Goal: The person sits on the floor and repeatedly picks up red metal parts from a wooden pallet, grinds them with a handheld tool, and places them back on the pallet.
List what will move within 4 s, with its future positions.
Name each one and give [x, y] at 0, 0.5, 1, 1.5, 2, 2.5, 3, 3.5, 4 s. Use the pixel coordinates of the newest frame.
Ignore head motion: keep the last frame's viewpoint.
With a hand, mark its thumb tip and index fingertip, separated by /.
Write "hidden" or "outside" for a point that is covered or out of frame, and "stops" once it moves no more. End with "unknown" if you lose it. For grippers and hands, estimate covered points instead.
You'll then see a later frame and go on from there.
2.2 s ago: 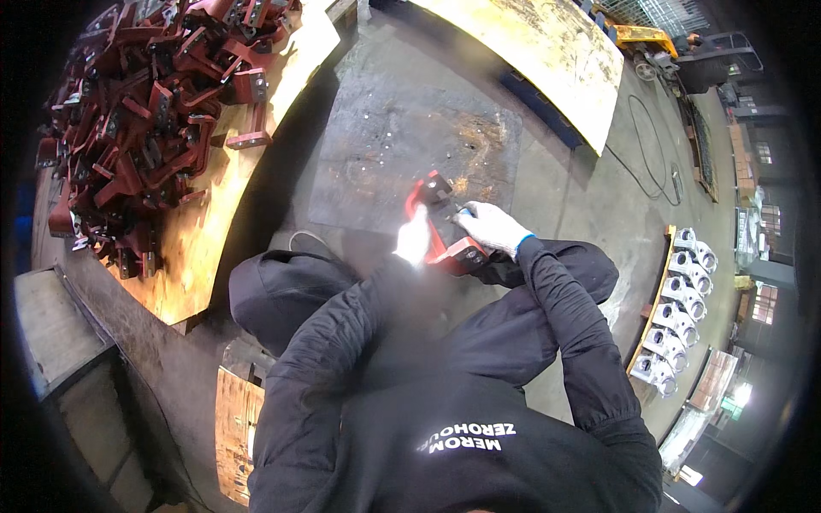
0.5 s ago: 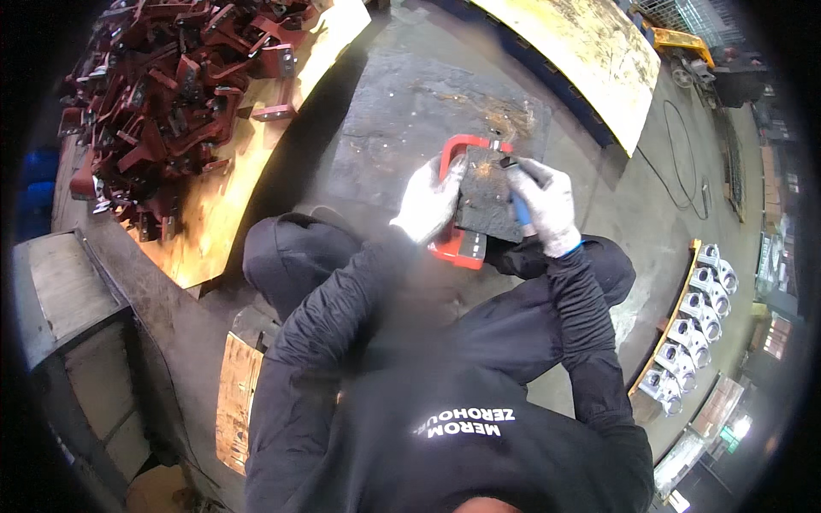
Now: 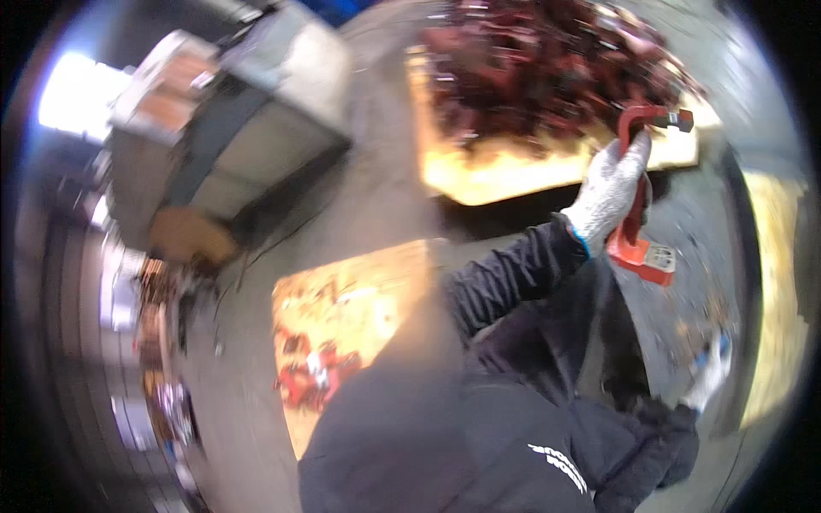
red C-shaped metal bracket: [634, 199] [404, 330] [311, 391] hidden hidden hidden hidden hidden hidden
red C-shaped metal bracket: hidden hidden hidden hidden hidden hidden [632, 56] [666, 310] [653, 315]
blue-handled deburring tool: [723, 344] [723, 342] [723, 341] [723, 339] [717, 339] [715, 339] [720, 340] [686, 315] [675, 339]
left hand: [645, 141]/[648, 159] [417, 336]/[399, 317] [321, 389]/[297, 390] [478, 227]/[471, 209] [615, 162]/[608, 136] [619, 107]/[612, 99] [634, 61]/[621, 67] [689, 311]/[687, 303] [654, 301]/[654, 320]
right hand: [717, 328]/[719, 325] [700, 314]/[708, 311] [693, 312]/[702, 304] [712, 328]/[717, 324] [707, 329]/[714, 325] [706, 328]/[712, 324] [714, 327]/[717, 323] [673, 308]/[680, 296] [658, 343]/[666, 334]

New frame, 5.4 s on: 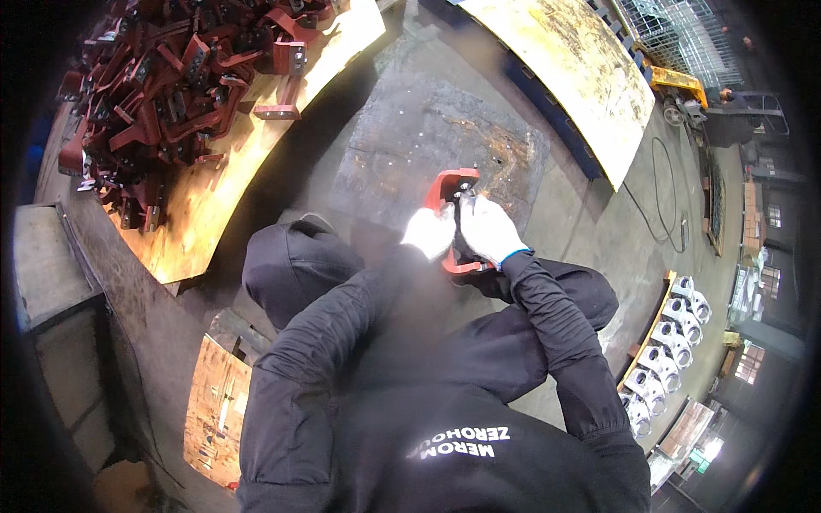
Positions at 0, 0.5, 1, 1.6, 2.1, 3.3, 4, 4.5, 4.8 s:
blue-handled deburring tool: [470, 203] [488, 208] [481, 197] [485, 196] [464, 198] [467, 209] [480, 217] [480, 205] [489, 189]
left hand: [453, 205]/[443, 225] [453, 209]/[446, 222] [450, 201]/[443, 221] [450, 204]/[445, 221] [449, 206]/[443, 227] [440, 196]/[446, 206] [451, 206]/[450, 215] [432, 185]/[437, 198] [433, 189]/[438, 201]
right hand: [464, 203]/[469, 211] [475, 208]/[478, 208] [477, 203]/[488, 197] [483, 202]/[496, 199] [450, 212]/[462, 215] [465, 216]/[476, 217] [474, 212]/[474, 225] [478, 212]/[489, 208] [489, 193]/[498, 192]

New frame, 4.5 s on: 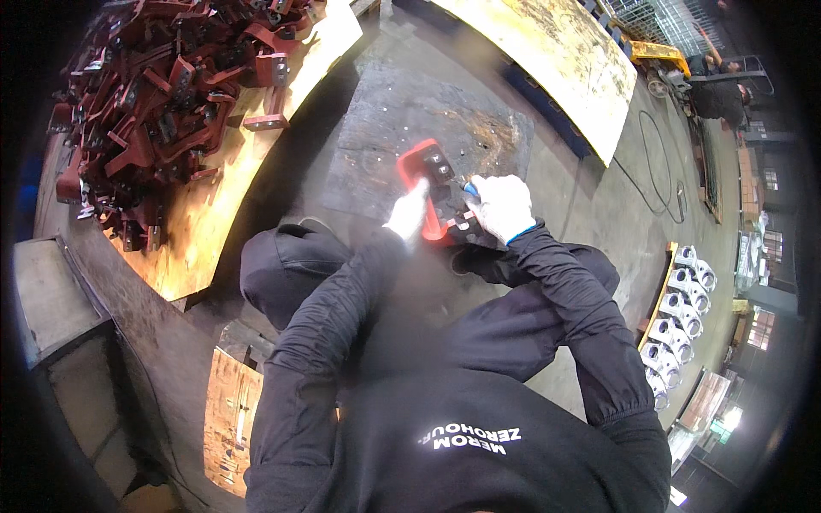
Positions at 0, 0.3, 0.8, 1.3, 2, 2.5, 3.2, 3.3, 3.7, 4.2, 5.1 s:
red C-shaped metal bracket: [427, 199] [430, 199] [432, 198] [422, 199] [432, 182] [411, 117] [407, 120] [409, 121] [405, 123] [394, 112] [376, 91]
blue-handled deburring tool: [471, 190] [477, 174] [464, 178] [448, 193] [515, 186] [505, 158] [499, 148] [499, 149] [495, 145] [466, 173] [481, 151]
left hand: [422, 176]/[428, 189] [423, 180]/[430, 192] [427, 180]/[433, 191] [420, 179]/[434, 188] [435, 167]/[444, 168] [403, 87]/[404, 91] [400, 89]/[406, 96] [402, 90]/[408, 95] [406, 100]/[409, 98] [404, 93]/[394, 93] [382, 73]/[368, 89]
right hand: [469, 197]/[480, 193] [478, 177]/[486, 176] [470, 186]/[476, 180] [436, 210]/[441, 207] [508, 183]/[510, 177] [491, 166]/[497, 131] [488, 151]/[493, 124] [489, 151]/[494, 126] [487, 148]/[492, 131] [454, 180]/[463, 162] [466, 150]/[477, 127]

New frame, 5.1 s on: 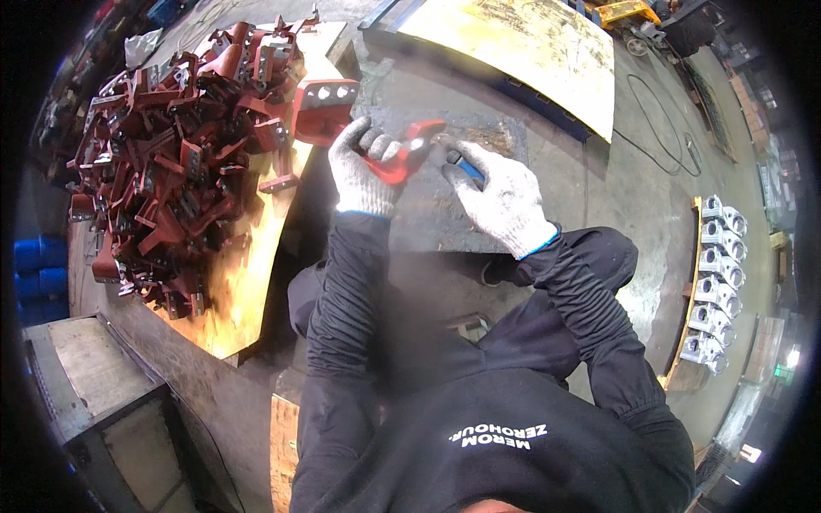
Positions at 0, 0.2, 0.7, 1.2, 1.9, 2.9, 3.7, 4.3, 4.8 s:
red C-shaped metal bracket: [364, 139] [364, 140] [361, 141] [361, 142] [397, 142] [480, 144] [463, 235] stops
blue-handled deburring tool: [468, 168] [466, 168] [466, 166] [460, 173] [488, 184] [540, 143] [485, 199] stops
left hand: [364, 121]/[357, 139] [365, 124]/[357, 143] [365, 123]/[354, 147] [365, 125]/[357, 147] [403, 130]/[394, 138] [437, 156]/[420, 149] [449, 206]/[465, 213] [454, 210]/[465, 220] [451, 209]/[462, 220]
right hand: [454, 172]/[460, 147] [449, 171]/[457, 149] [450, 169]/[455, 146] [443, 174]/[449, 155] [475, 193]/[475, 169] [501, 146]/[506, 131] [480, 201]/[486, 194] [478, 196]/[483, 186] [478, 197]/[488, 192]

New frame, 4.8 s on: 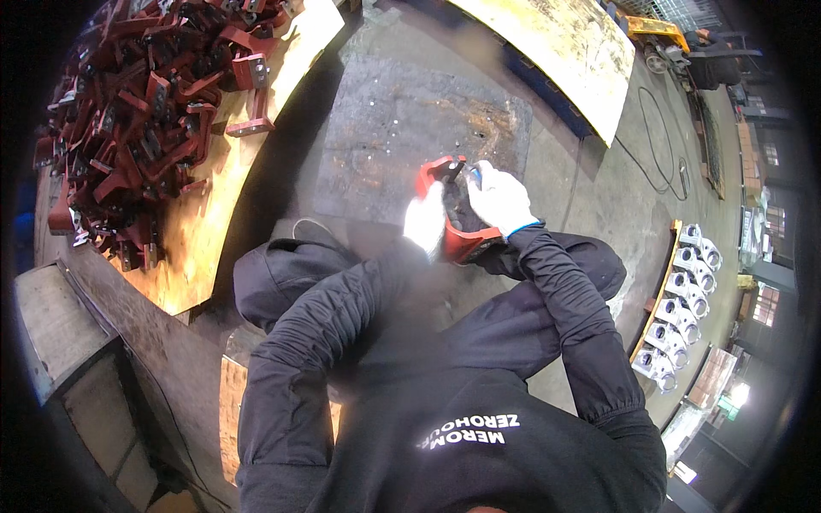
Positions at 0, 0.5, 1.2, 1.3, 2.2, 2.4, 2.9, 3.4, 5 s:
red C-shaped metal bracket: [444, 215] [439, 218] [431, 213] [433, 212] [446, 178] [448, 176] [455, 186] [455, 187] [317, 405]
blue-handled deburring tool: [475, 174] [463, 186] [475, 150] [490, 167] [488, 154] [488, 152] [487, 159] [487, 158] hidden
left hand: [437, 184]/[445, 197] [428, 184]/[432, 206] [424, 183]/[426, 200] [425, 179]/[430, 197] [427, 126]/[471, 133] [428, 126]/[470, 131] [442, 140]/[471, 156] [457, 157]/[463, 164] [304, 398]/[305, 400]
right hand: [469, 176]/[479, 173] [455, 194]/[462, 193] [465, 160]/[469, 175] [471, 166]/[476, 178] [479, 152]/[488, 144] [478, 151]/[490, 147] [476, 161]/[488, 160] [478, 157]/[486, 163] [527, 123]/[532, 110]

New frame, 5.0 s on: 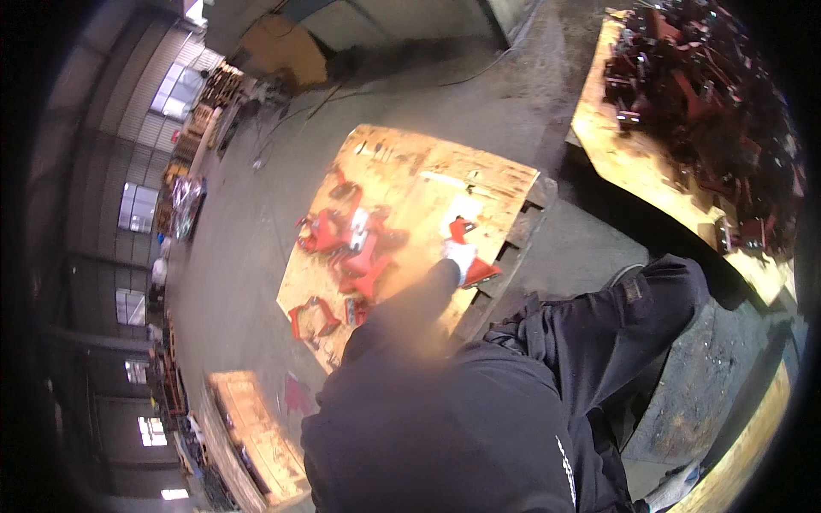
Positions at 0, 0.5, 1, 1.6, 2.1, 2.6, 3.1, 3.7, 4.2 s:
red C-shaped metal bracket: [467, 254] [306, 254] hidden hidden hidden hidden hidden hidden hidden
red C-shaped metal bracket: [748, 235] [748, 235] [748, 235] [748, 235] [752, 247] [765, 270] [725, 401] [675, 417] [658, 414]
blue-handled deburring tool: hidden hidden [675, 463] [677, 458] [684, 454] [691, 461] [697, 432] [668, 415] [672, 456]
left hand: [479, 243]/[473, 242] [312, 246]/[296, 257] [645, 195]/[649, 183] [723, 266]/[732, 233] [743, 253]/[742, 248] [760, 255]/[763, 263] [707, 395]/[711, 393] [671, 400]/[663, 411] [658, 404]/[652, 412]
right hand: [695, 460]/[698, 464] [690, 445]/[694, 450] [678, 453]/[679, 461] [678, 450]/[679, 454] [688, 444]/[688, 450] [694, 453]/[695, 457] [700, 417]/[705, 419] [657, 420]/[663, 419] [671, 444]/[672, 448]

